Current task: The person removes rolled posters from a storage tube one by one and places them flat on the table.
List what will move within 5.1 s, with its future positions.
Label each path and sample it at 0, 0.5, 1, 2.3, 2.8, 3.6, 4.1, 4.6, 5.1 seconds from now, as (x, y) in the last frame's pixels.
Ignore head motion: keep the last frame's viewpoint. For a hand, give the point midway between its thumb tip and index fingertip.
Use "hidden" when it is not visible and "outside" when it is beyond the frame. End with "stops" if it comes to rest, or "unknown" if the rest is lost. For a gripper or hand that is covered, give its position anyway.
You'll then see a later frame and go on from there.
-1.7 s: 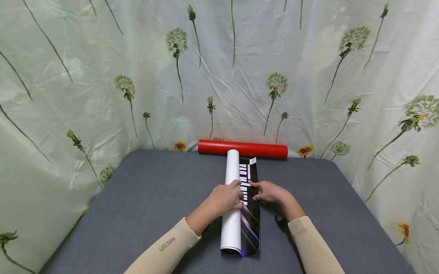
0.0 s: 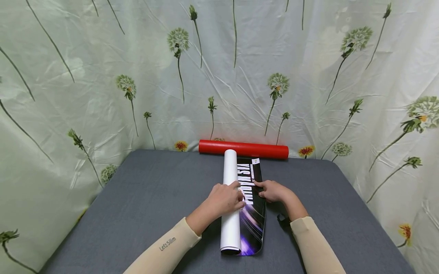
left hand: (241, 205) (237, 203) (235, 203) (234, 203) (232, 203) stops
right hand: (255, 190) (255, 190) (256, 190) (260, 189) (262, 188) (264, 188) stops

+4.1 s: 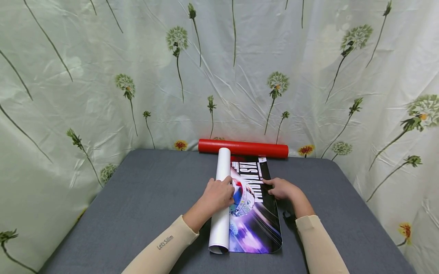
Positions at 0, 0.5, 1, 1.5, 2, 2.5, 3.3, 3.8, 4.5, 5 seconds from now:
left hand: (230, 200) (230, 199) (230, 200) (230, 200) (229, 199) (227, 197) (225, 197) (224, 197) (223, 193) (223, 192)
right hand: (264, 187) (264, 187) (266, 187) (268, 187) (269, 187) (271, 187) (272, 187) stops

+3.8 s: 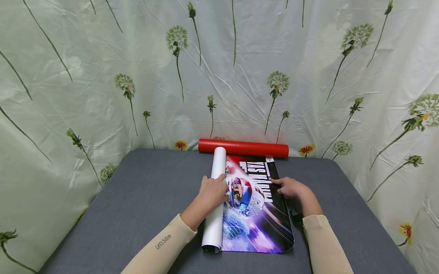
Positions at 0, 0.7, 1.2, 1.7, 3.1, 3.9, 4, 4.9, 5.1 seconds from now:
left hand: (224, 197) (223, 193) (223, 192) (222, 193) (223, 197) (220, 193) (220, 193) (214, 193) (215, 192)
right hand: (273, 187) (275, 187) (276, 186) (277, 186) (280, 186) stops

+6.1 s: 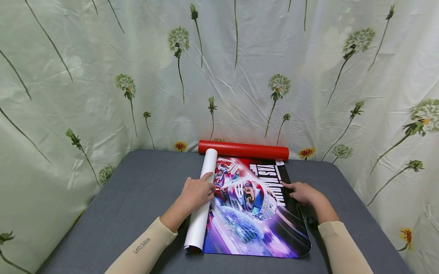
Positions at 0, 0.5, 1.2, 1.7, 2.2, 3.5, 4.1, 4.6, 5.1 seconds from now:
left hand: (211, 195) (210, 193) (209, 192) (207, 193) (205, 192) (203, 193) (202, 192) (200, 190) (199, 189)
right hand: (286, 190) (287, 191) (291, 191) (293, 191) (295, 191) (299, 193) (302, 193) (306, 194) (308, 194)

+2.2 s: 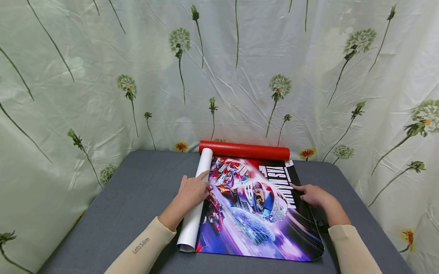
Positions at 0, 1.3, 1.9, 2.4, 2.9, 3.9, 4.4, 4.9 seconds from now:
left hand: (205, 192) (204, 193) (203, 192) (201, 190) (200, 189) (195, 188) (188, 183) (177, 179)
right hand: (296, 192) (300, 193) (303, 193) (307, 195) (309, 195) (312, 195) stops

